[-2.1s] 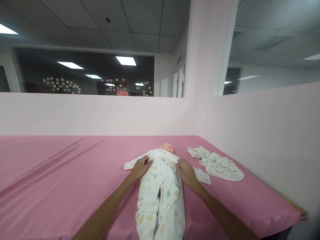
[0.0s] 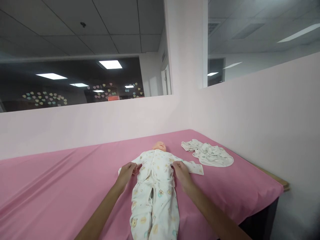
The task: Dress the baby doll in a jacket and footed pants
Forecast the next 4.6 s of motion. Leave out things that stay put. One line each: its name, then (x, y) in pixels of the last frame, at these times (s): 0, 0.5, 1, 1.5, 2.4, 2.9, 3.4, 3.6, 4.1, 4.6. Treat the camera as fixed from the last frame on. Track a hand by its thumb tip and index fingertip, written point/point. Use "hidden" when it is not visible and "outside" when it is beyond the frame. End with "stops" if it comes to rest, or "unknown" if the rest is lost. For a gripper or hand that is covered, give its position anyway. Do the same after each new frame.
baby doll in printed pants: (155, 180) (153, 176) (152, 172) (153, 171) (153, 170) (152, 172) stops
white printed baby jacket: (157, 164) (153, 161) (151, 158) (154, 160) stops
right hand: (173, 164)/(172, 166) (161, 155)/(158, 158) (163, 154)/(163, 161) stops

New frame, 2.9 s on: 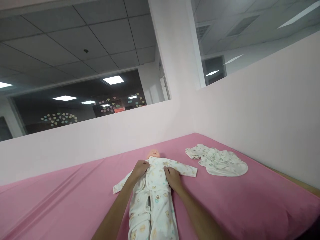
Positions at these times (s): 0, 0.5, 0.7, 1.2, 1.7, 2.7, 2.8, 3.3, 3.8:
left hand: (150, 166)/(146, 168) (150, 165)/(145, 167) (149, 166)/(147, 168) (147, 167)/(148, 167) (150, 166)/(150, 167) (147, 172)/(146, 175) (148, 172)/(145, 175) (146, 174)/(146, 176) (147, 175)/(148, 178)

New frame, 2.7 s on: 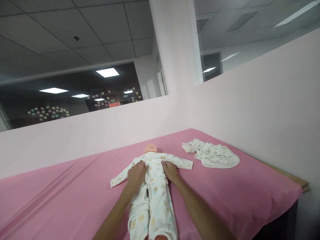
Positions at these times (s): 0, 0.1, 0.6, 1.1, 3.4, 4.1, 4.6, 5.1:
baby doll in printed pants: (151, 180) (151, 181) (151, 180) (152, 181) (150, 181) (150, 181) (148, 173) (151, 169)
white printed baby jacket: (154, 165) (154, 165) (154, 165) (154, 165) (168, 163) (160, 162) (136, 171) (138, 170)
left hand: (145, 165)/(144, 168) (146, 166)/(143, 168) (144, 168)/(144, 169) (145, 168)/(146, 171) (134, 166)/(131, 164) (132, 167)/(130, 168) (136, 168)/(133, 165) (131, 170)/(136, 169)

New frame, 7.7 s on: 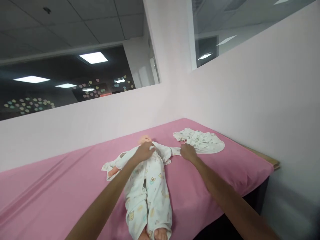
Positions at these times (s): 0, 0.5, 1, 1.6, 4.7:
white printed baby jacket: (164, 152) (169, 151) (171, 154) (170, 157) (104, 172)
left hand: (154, 146)/(154, 146) (158, 158)/(158, 155) (164, 150)/(166, 147) (169, 150)/(169, 145) (119, 162)/(119, 158)
right hand: (183, 148)/(181, 149) (197, 140)/(196, 139) (176, 139)/(178, 140) (182, 146)/(181, 145) unknown

